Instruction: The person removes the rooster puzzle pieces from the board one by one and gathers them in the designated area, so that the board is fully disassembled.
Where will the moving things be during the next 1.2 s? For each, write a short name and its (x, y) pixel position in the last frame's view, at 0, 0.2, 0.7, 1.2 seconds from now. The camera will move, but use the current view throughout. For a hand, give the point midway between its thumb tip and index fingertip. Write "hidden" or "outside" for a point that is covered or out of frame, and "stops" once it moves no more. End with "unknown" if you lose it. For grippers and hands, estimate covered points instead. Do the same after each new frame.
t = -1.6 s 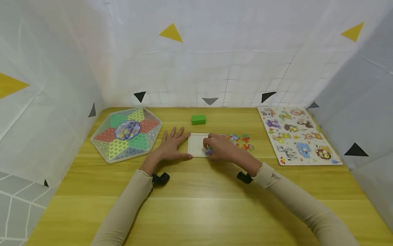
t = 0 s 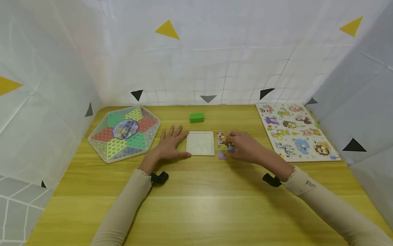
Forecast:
small blue-purple jigsaw piece: (232, 149) (236, 150) (246, 152) (250, 154)
right hand: (232, 150) (236, 152) (246, 154) (251, 156)

